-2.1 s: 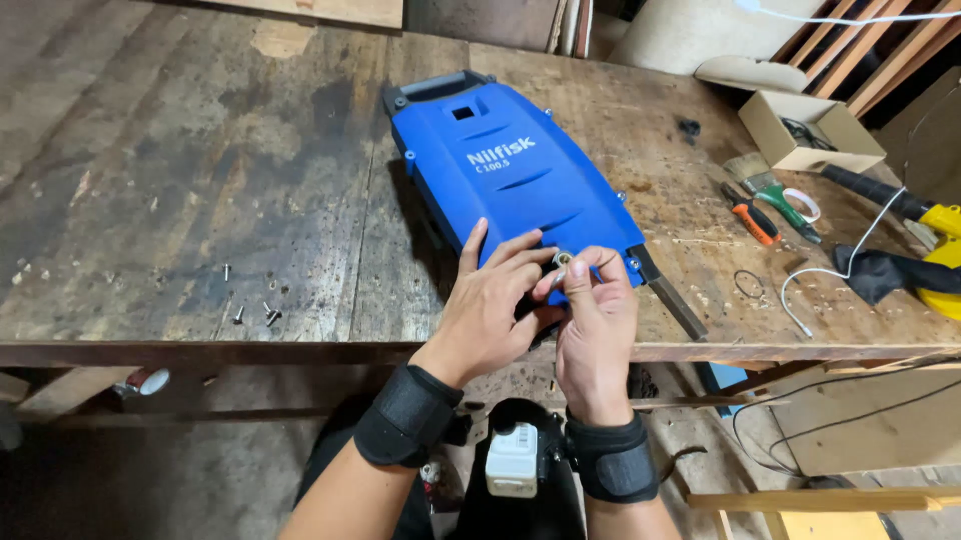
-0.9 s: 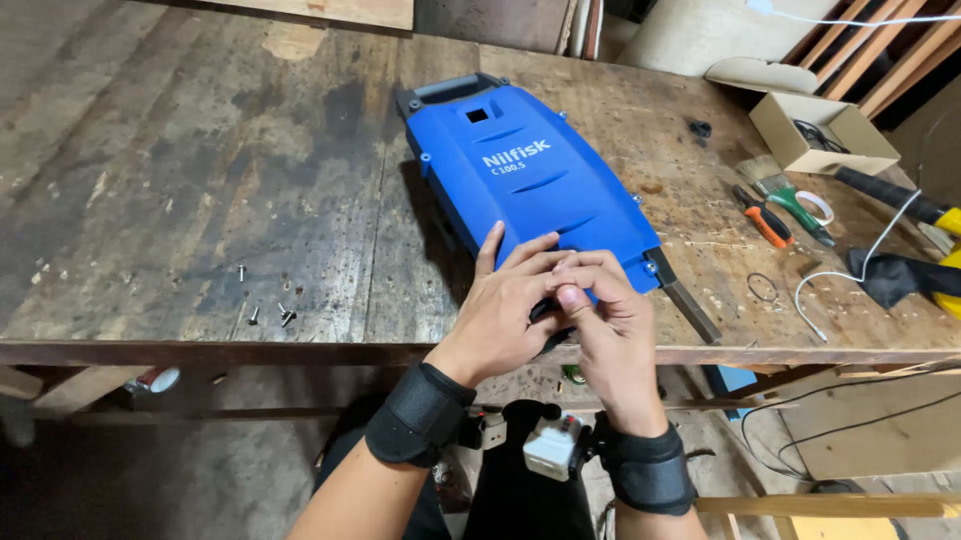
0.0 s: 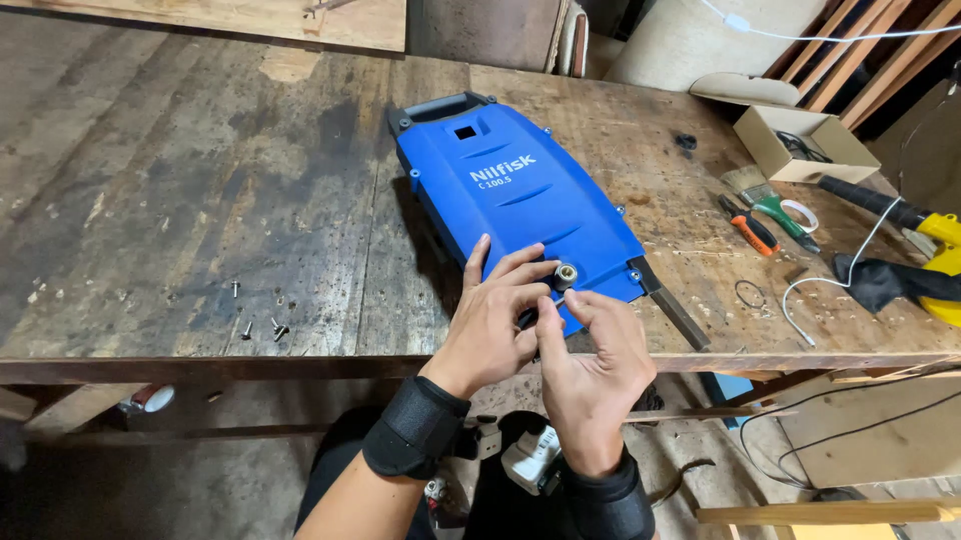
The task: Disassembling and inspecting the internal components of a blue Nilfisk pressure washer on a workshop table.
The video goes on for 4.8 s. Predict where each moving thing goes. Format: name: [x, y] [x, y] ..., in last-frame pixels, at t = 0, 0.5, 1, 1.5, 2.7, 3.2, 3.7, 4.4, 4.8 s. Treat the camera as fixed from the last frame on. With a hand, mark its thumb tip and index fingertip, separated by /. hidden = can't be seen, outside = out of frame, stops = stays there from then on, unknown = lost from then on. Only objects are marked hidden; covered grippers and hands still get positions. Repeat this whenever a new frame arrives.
small silver hex key: [560, 301] [563, 305] [561, 288] [566, 282] [558, 297] [567, 288] [561, 278] [562, 286] [563, 291]
left hand: [550, 315]/[549, 303] [558, 325]/[550, 315] [549, 317]/[552, 302] [558, 315]/[551, 307] [552, 314]/[553, 302] [556, 323]/[542, 314] [557, 321]/[543, 318] [557, 318]/[563, 284] [558, 310]/[559, 289]
right hand: [546, 304]/[568, 295] [575, 310]/[569, 295] [574, 275]/[566, 280] [557, 291]/[572, 273] [544, 302]/[562, 295] [587, 272]/[560, 292] [565, 289]/[572, 278] [559, 286]/[549, 295] [546, 300]/[562, 288]

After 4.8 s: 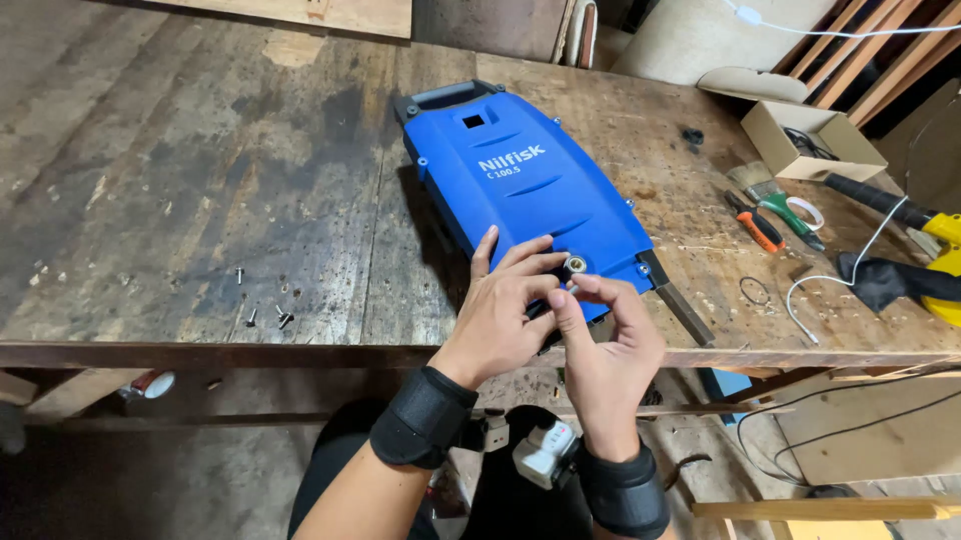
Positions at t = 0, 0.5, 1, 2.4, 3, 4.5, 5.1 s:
left hand: [566, 309]/[567, 288] [570, 321]/[563, 305] [569, 318]/[566, 299] [570, 320]/[564, 304] [568, 319]/[569, 295] [570, 321]/[561, 307] [572, 319]/[573, 298]
right hand: [555, 298]/[571, 286] [597, 284]/[576, 279] [565, 289]/[577, 276] [593, 286]/[597, 274] [561, 293]/[557, 269] [573, 290]/[579, 277] [561, 302]/[560, 292]

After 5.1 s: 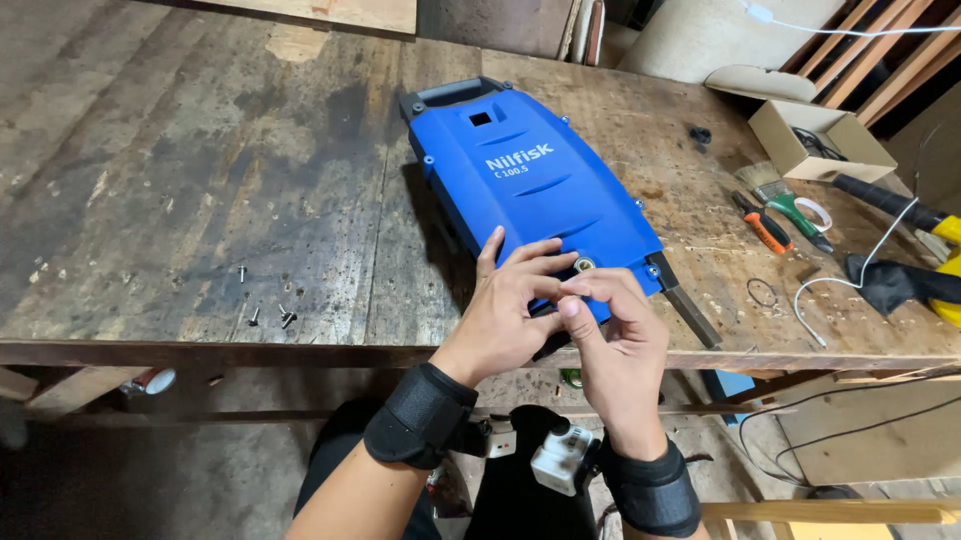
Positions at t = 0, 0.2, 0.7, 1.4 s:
left hand: [577, 318]/[578, 296] [573, 316]/[560, 311] [576, 323]/[551, 316] [578, 316]/[581, 294]
right hand: [567, 301]/[566, 291] [571, 302]/[579, 279] [582, 278]/[581, 277] [561, 303]/[562, 293]

